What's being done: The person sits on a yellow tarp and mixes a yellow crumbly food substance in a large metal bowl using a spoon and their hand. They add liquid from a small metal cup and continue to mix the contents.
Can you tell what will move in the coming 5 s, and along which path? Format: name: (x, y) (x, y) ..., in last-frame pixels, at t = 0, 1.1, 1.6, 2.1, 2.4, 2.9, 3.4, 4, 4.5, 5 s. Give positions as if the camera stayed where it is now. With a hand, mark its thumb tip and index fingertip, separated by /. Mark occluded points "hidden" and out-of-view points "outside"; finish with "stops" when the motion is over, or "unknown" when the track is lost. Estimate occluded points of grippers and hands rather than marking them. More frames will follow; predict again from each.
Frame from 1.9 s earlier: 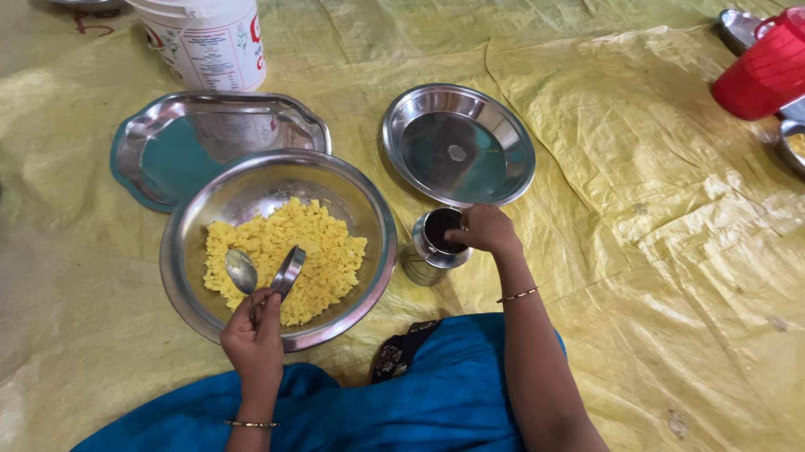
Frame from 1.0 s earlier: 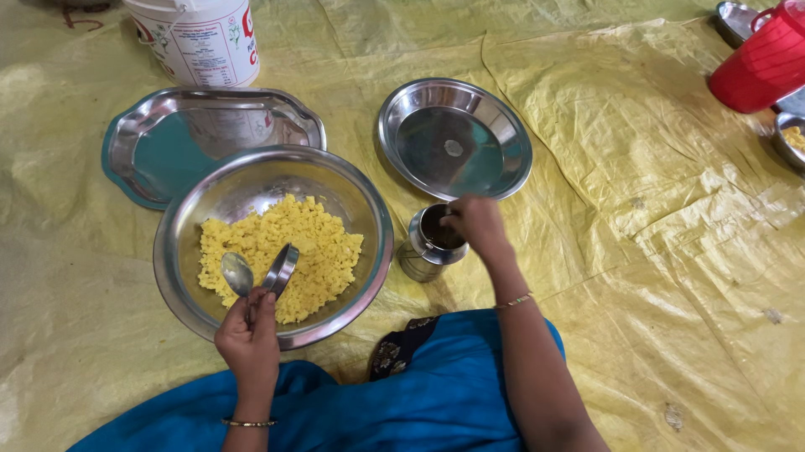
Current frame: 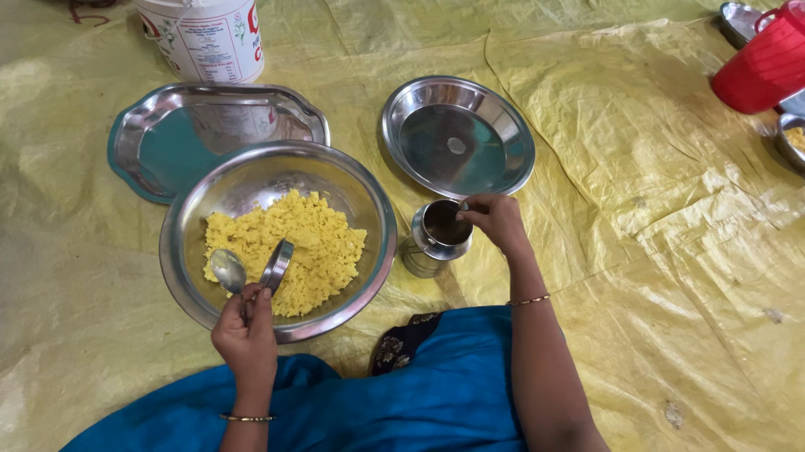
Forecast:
steel spoon: (235, 282) (233, 282) (228, 285) (194, 290) (150, 306) (105, 323) (70, 344) (94, 335) (107, 329) (127, 317)
round steel can lid: (277, 266) (277, 268) (273, 269) (247, 267) (209, 271) (169, 275) (140, 290) (162, 283) (171, 278) (189, 274)
small steel cup ladle: (459, 210) (435, 234) (454, 222) (410, 205) (351, 208) (299, 243) (236, 168) (308, 138) (338, 94) (325, 127)
left hand: (266, 292)/(263, 287) (265, 292)/(263, 288) (261, 292)/(260, 289) (237, 293)/(236, 292) (199, 300)/(197, 298) (165, 311)/(162, 306) (138, 324)/(136, 320) (161, 317)/(158, 312) (172, 313)/(167, 309) (184, 306)/(183, 301)
right hand: (461, 216)/(465, 205) (436, 234)/(439, 226) (487, 209)/(490, 200) (454, 216)/(459, 202) (382, 252)/(379, 241) (351, 306)/(332, 299) (276, 235)/(259, 229) (373, 225)/(356, 221) (402, 202)/(389, 203) (362, 216)/(357, 209)

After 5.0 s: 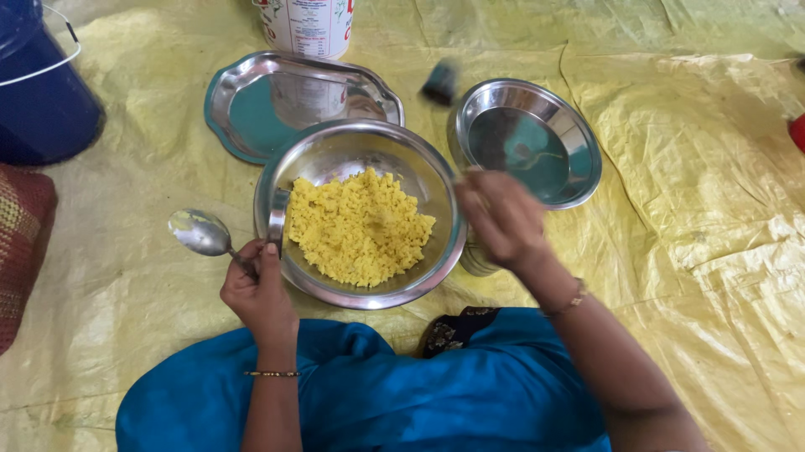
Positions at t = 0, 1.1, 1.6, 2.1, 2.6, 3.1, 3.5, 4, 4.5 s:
steel spoon: (223, 246) (275, 221) (267, 221) (247, 225) (210, 235) (198, 237) (182, 247) (152, 260) (168, 259)
round steel can lid: (278, 218) (337, 230) (329, 228) (314, 229) (285, 231) (275, 230) (262, 233) (236, 239) (249, 241)
small steel cup ladle: (445, 98) hidden (508, 221) (526, 209) (405, 169) (442, 183) (376, 223) (373, 135) (413, 128)
left hand: (270, 247)/(269, 242) (313, 248)/(314, 248) (306, 245)/(306, 249) (291, 245)/(294, 247) (265, 250)/(268, 247) (255, 250)/(260, 249) (243, 254)/(247, 252) (220, 263)/(225, 262) (233, 263)/(239, 259)
right hand: (460, 187)/(459, 179) (490, 231)/(489, 228) (545, 207)/(546, 202) (563, 212)/(572, 202) (431, 195)/(431, 182) (464, 232)/(459, 212) (422, 296)/(413, 275) (382, 198)/(387, 188) (444, 214)/(432, 206)

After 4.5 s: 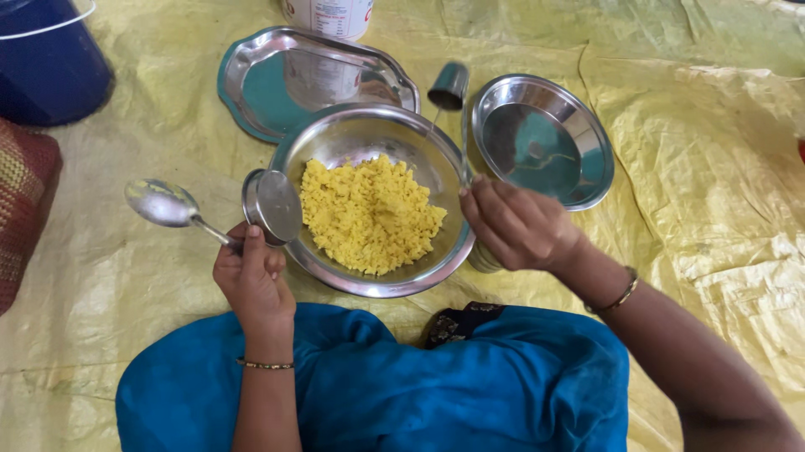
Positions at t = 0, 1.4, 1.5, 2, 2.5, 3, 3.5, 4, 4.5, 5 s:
steel spoon: (190, 217) (246, 201) (262, 199) (298, 210) (332, 199) (347, 195) (383, 203) (376, 159) (338, 174) (396, 189)
round steel can lid: (273, 206) (314, 203) (327, 203) (376, 224) (527, 211) (530, 220) stops
small steel cup ladle: (455, 103) (535, 208) (531, 204) hidden hidden hidden hidden hidden hidden hidden
left hand: (253, 228)/(259, 225) (297, 221)/(298, 219) (307, 224)/(306, 220) (333, 229)/(336, 241) (333, 223)/(356, 229) (344, 227)/(366, 231) (373, 238)/(374, 227) (293, 220)/(269, 213) (302, 212)/(288, 199) (290, 207)/(275, 190)
right hand: (476, 195)/(467, 185) (537, 209)/(545, 202) (532, 204)/(533, 198) (413, 221)/(406, 227) (511, 223)/(516, 226) (475, 222)/(479, 212) (376, 221)/(375, 223) (395, 166)/(384, 159) (351, 175)/(345, 176) (417, 192)/(409, 190)

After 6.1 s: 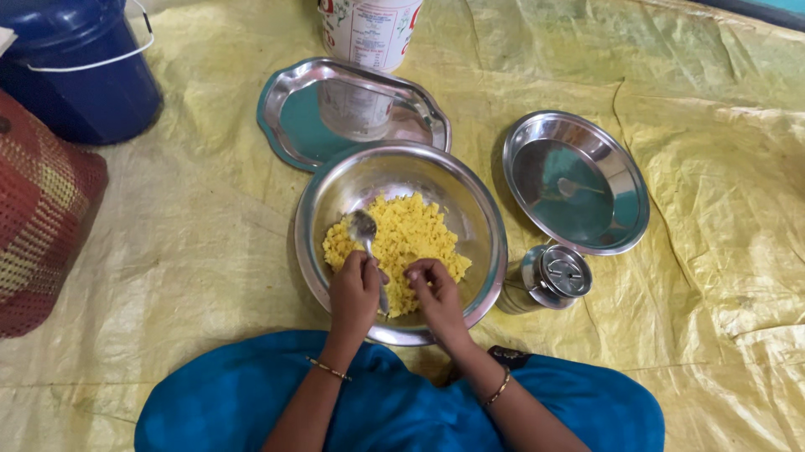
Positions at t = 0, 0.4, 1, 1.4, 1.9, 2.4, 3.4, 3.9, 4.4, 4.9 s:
steel spoon: (367, 245) (409, 256) (411, 262) (416, 266) (367, 247) (380, 253) (405, 268) (394, 262) (393, 262) (389, 258)
left hand: (373, 262)/(374, 268) (395, 273)/(394, 265) (395, 278)/(398, 273) (397, 282)/(398, 279) (356, 265)/(365, 263) (368, 272)/(376, 271) (389, 284)/(390, 284) (381, 282)/(387, 280) (380, 282)/(387, 279) (375, 279)/(381, 273)
right hand: (412, 275)/(411, 269) (427, 268)/(435, 228) (430, 260)/(426, 251) (439, 261)/(438, 255) (447, 245)/(446, 243) (449, 243)/(442, 246) (421, 262)/(431, 247) (432, 255)/(429, 232) (396, 283)/(394, 261) (437, 255)/(447, 253)

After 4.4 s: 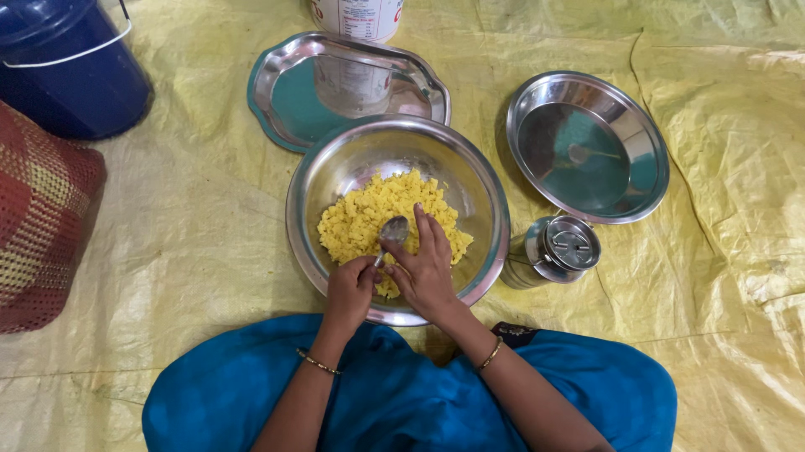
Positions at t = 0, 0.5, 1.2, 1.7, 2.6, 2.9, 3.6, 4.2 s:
steel spoon: (386, 244) (381, 240) (404, 252) (394, 246) (398, 247) (397, 243) (397, 245) (403, 250)
left hand: (374, 265)/(381, 262) (368, 262)/(374, 255) (388, 276)/(391, 265) (378, 267)/(380, 253) (383, 269)/(383, 258) (388, 271)/(385, 257) (383, 273)/(393, 266) (389, 277)/(398, 272)
right hand: (387, 266)/(384, 243) (429, 234)/(440, 232) (435, 225)/(440, 227) (433, 238)/(426, 208) (425, 233)/(439, 216) (426, 235)/(429, 219) (425, 232)/(433, 212) (413, 245)/(430, 223)

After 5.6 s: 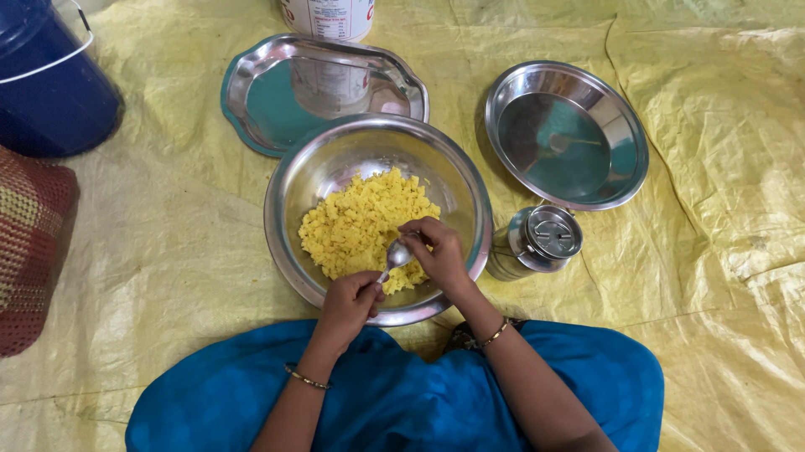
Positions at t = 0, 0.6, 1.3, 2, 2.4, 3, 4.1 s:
steel spoon: (391, 262) (391, 259) (391, 258) (391, 256) (390, 253) (381, 249) (380, 253)
left hand: (377, 286)/(387, 281) (375, 284)/(383, 273) (377, 285)/(385, 274) (376, 283)/(383, 273) (376, 281)/(383, 271) (370, 277)/(376, 267) (366, 278)/(371, 269)
right hand: (403, 241)/(402, 229) (402, 238)/(397, 226) (402, 231)/(398, 222) (390, 249)/(396, 234) (391, 247)/(395, 229) (411, 225)/(408, 209) (400, 238)/(402, 218)

